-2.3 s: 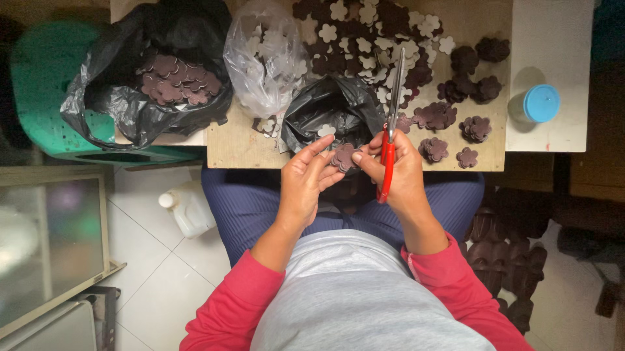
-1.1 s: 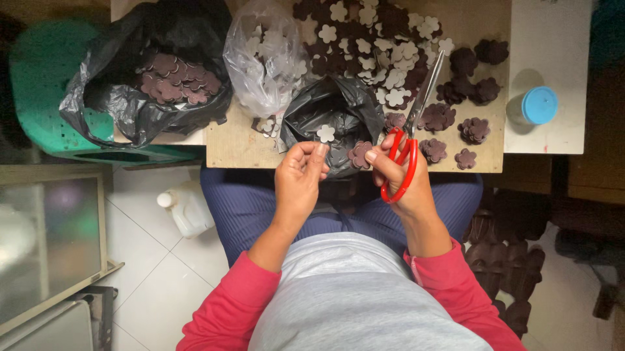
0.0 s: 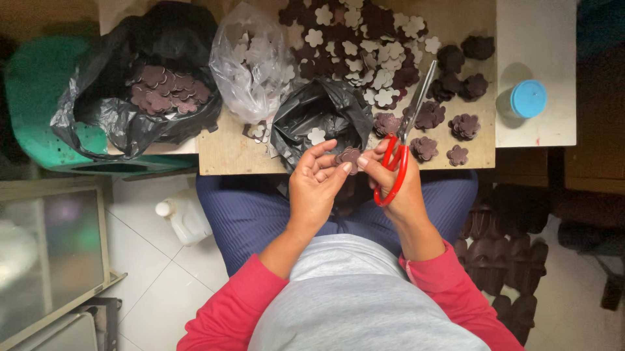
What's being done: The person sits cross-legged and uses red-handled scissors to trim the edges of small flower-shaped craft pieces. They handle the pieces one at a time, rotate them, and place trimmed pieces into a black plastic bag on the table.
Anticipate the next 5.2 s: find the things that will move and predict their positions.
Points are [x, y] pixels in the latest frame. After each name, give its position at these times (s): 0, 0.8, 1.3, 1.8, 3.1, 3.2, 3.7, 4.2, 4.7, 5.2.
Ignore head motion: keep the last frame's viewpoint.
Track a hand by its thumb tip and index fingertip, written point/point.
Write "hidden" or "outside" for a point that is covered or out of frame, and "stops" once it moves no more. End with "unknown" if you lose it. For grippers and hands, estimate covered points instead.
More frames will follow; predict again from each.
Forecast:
red-handled scissors: [402, 134] [493, 155] [495, 152] [405, 158] [347, 137] [365, 128] [371, 134] [377, 135] [372, 136] [355, 148]
brown flower-shaped piece: [349, 160] [452, 160] [457, 158] [463, 156] stops
left hand: [346, 166]/[335, 142] [320, 156]/[317, 139] [335, 173]/[324, 150] [320, 180]/[330, 166] [332, 188]/[317, 171] [328, 174]/[314, 167] [321, 173]/[322, 167] [320, 158]/[325, 154] [329, 160]/[332, 151] [312, 157]/[310, 144]
right hand: [365, 159]/[379, 148] [452, 158]/[469, 159] [461, 155]/[479, 156] [382, 171]/[394, 161] [330, 157]/[342, 142] [336, 157]/[351, 146] [341, 165]/[356, 154] [339, 162]/[355, 151] [337, 162]/[356, 150] [347, 173]/[347, 163]

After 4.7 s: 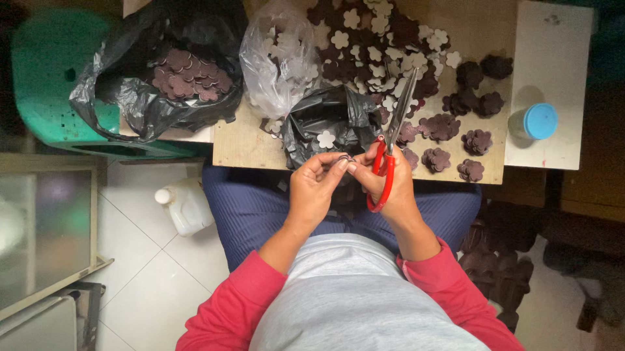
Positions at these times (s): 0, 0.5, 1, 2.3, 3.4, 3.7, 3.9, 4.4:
red-handled scissors: [389, 142] [371, 153] [357, 185] [379, 155] [359, 151] [400, 147] [435, 149] [435, 157]
brown flower-shaped piece: [346, 161] [330, 160] [334, 163] [339, 167] [339, 163] [351, 164] [385, 158] [389, 167]
left hand: [343, 162]/[346, 154] [327, 158]/[325, 144] [332, 165]/[330, 145] [338, 168]/[336, 150] [328, 161]/[331, 152] [342, 162]/[345, 155] [340, 153]/[343, 144] [352, 165]/[348, 155]
right hand: [351, 165]/[371, 155] [360, 177]/[360, 166] [350, 207]/[352, 194] [347, 179]/[362, 172] [333, 190]/[361, 164] [360, 168]/[382, 158] [390, 163]/[413, 157] [392, 172]/[412, 167]

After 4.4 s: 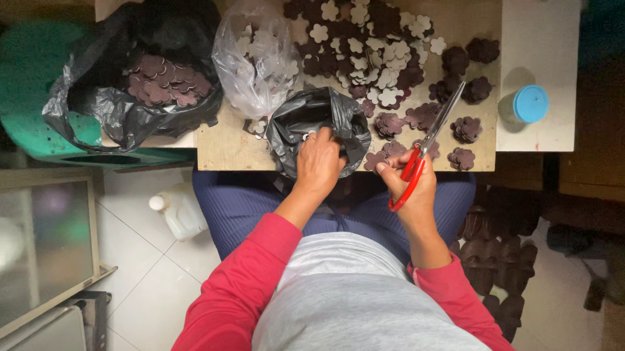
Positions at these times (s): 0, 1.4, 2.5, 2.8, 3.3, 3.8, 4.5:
red-handled scissors: [423, 148] [401, 139] [377, 144] [384, 142] [380, 146] [381, 156] [382, 156]
brown flower-shaped piece: [377, 161] [354, 154] [340, 167] [341, 170] [337, 174] [341, 167] [340, 179]
brown flower-shaped piece: hidden [328, 151] [337, 165] [339, 169] [336, 174] [339, 167] [339, 178]
left hand: [342, 161]/[336, 151] [326, 162]/[307, 146] [327, 161]/[327, 154] [320, 159]/[308, 135] [326, 156]/[330, 151] [328, 170]/[332, 150] [329, 168]/[329, 155]
right hand: [381, 166]/[401, 159] [361, 158]/[382, 150] [339, 173]/[360, 158] [343, 175]/[363, 159] [343, 179]/[360, 163] [348, 166]/[370, 158] [347, 182]/[367, 167]

